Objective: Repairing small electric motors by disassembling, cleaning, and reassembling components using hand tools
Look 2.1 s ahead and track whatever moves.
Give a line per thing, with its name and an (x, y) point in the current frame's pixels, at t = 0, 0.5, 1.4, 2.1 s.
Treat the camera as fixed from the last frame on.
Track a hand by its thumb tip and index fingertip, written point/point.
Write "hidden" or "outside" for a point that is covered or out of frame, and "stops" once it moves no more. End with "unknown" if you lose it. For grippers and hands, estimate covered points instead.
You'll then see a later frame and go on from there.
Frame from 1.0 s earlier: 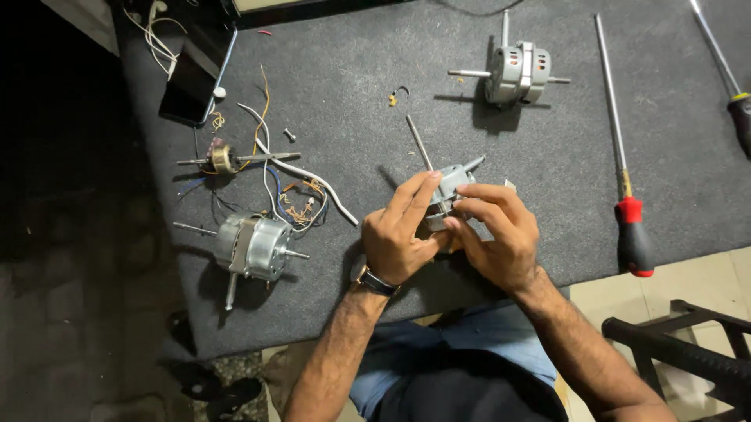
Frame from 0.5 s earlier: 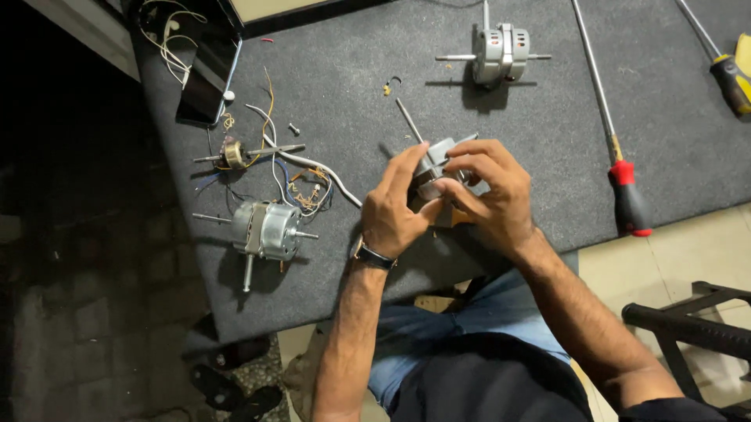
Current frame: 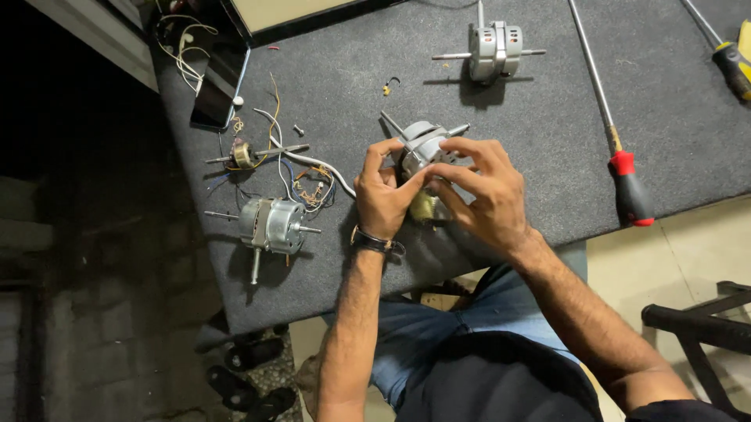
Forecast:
grey electric motor with shaft: (424, 149) (430, 154) (433, 166) (433, 166)
small metal screw: hidden (419, 150) (416, 158) (438, 244)
left hand: (427, 173)/(399, 152) (425, 173)/(401, 154) (373, 161)/(368, 141) (356, 254)/(403, 206)
right hand: (432, 177)/(431, 171) (426, 156)/(436, 147) (424, 161)/(423, 147) (431, 249)/(430, 237)

